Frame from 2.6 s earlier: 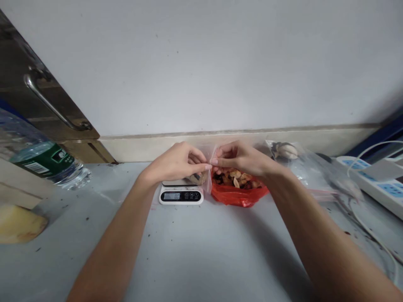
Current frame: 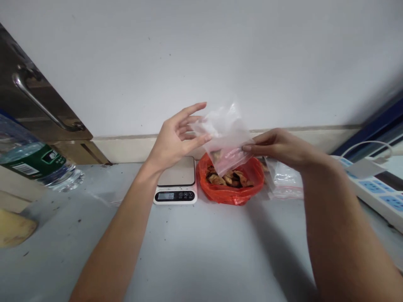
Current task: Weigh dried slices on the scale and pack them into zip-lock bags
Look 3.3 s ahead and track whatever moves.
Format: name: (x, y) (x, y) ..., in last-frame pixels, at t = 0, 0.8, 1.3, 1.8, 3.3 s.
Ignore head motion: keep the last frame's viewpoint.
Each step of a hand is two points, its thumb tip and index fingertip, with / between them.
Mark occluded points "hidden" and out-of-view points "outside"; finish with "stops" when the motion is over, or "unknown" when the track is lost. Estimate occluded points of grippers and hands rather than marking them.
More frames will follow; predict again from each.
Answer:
clear zip-lock bag: (224, 137) (238, 130) (221, 132) (158, 156) (130, 185)
left hand: (213, 138)/(210, 109) (223, 146)/(218, 119) (210, 120)/(201, 125) (154, 132)/(141, 149) (146, 178)/(147, 170)
right hand: (237, 151)/(245, 160) (241, 158)/(248, 162) (237, 141)/(243, 144) (192, 157)/(200, 152) (135, 206)/(134, 207)

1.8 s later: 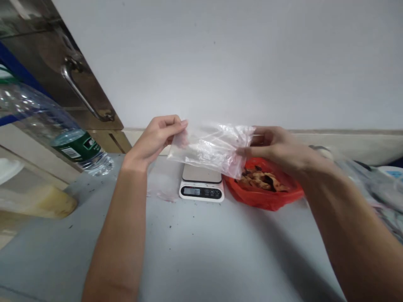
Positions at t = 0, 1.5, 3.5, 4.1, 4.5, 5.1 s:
clear zip-lock bag: (211, 148) (159, 175) (163, 174) stops
clear zip-lock bag: hidden hidden hidden (283, 162) (250, 152) (235, 155)
left hand: (194, 123)/(179, 140) (171, 170)/(171, 162) (274, 167)/(279, 170) (262, 130)/(247, 137) (229, 122)/(218, 126) (221, 140)/(215, 133)
right hand: (233, 152)/(239, 147) (161, 195)/(159, 197) unknown

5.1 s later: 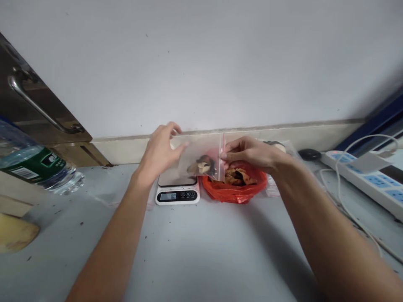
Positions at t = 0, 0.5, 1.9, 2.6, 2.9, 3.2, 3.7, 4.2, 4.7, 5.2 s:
clear zip-lock bag: (198, 158) (194, 170) (237, 149) (226, 134) (215, 123) (150, 142) (116, 188) (129, 189) (132, 186) (132, 186)
left hand: (189, 144)/(182, 138) (202, 166)/(204, 175) (225, 124)/(219, 126) (213, 114)/(214, 116) (189, 102)/(193, 104) (123, 124)/(127, 133) (129, 182)/(118, 179) (150, 188)/(155, 168) (188, 169)/(197, 157) (246, 207)/(243, 180)
right hand: (214, 164)/(224, 164) (205, 169)/(215, 167) (254, 161)/(266, 163) (238, 153)/(252, 156) (224, 155)/(225, 150) (186, 142)/(187, 142) (127, 211)/(130, 214) unknown

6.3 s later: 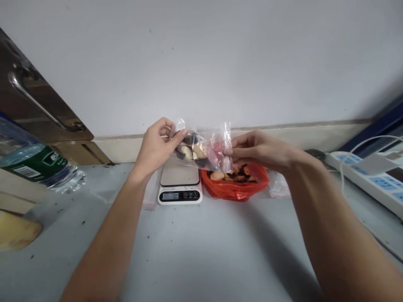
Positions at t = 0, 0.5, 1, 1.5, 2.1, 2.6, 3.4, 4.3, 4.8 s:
clear zip-lock bag: (201, 147) (200, 164) (197, 155) (209, 148) (222, 151) (226, 126) (123, 171) (138, 188) (128, 188)
left hand: (185, 132)/(173, 135) (222, 168)/(208, 173) (194, 157)/(195, 165) (190, 130)/(192, 127) (209, 129)/(208, 129) (208, 113)/(200, 115) (109, 153)/(115, 165) (156, 184)/(157, 166) (157, 177)/(157, 160)
right hand: (219, 155)/(230, 160) (208, 170)/(217, 171) (208, 157)/(220, 158) (212, 162)/(212, 122) (248, 166)/(266, 175) unknown

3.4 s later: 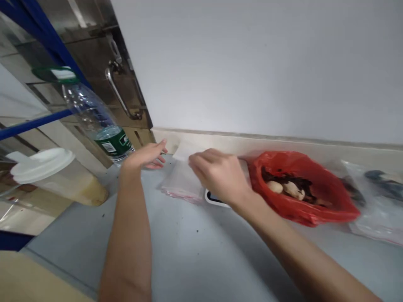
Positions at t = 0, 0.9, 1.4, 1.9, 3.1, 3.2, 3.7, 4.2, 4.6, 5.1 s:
clear zip-lock bag: (183, 159) (189, 178) (201, 176) stops
clear zip-lock bag: (384, 200) (384, 200) (384, 200) (384, 200) (332, 173) (307, 167) (270, 169) (273, 176) stops
left hand: (168, 140)/(169, 153) (201, 178)/(200, 161) (207, 172)/(204, 155) (302, 178)/(303, 178) (318, 151)/(290, 140) (301, 143)/(276, 139) (250, 148)/(245, 117) (283, 176)/(284, 184) stops
right hand: (195, 163)/(193, 169) (183, 206)/(180, 197) (270, 180)/(257, 184) (362, 175)/(366, 170) (329, 143)/(304, 160) (348, 123)/(304, 158) (309, 174)/(312, 180) (291, 175)/(297, 178) (289, 174)/(309, 164) (292, 176)/(310, 167)

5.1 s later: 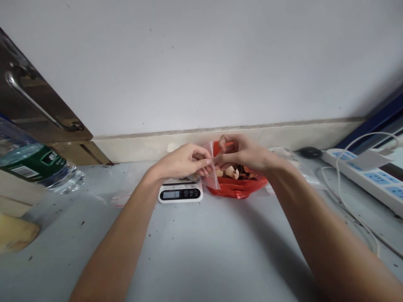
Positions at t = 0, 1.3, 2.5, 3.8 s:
clear zip-lock bag: (203, 169) (204, 167) (242, 143) (125, 183)
left hand: (213, 165)/(214, 173) (209, 151)/(210, 159) (227, 120)/(218, 113) (126, 167)/(117, 176)
right hand: (213, 164)/(226, 154) (219, 168)/(210, 160) (248, 157)/(245, 153) (126, 204)/(127, 206)

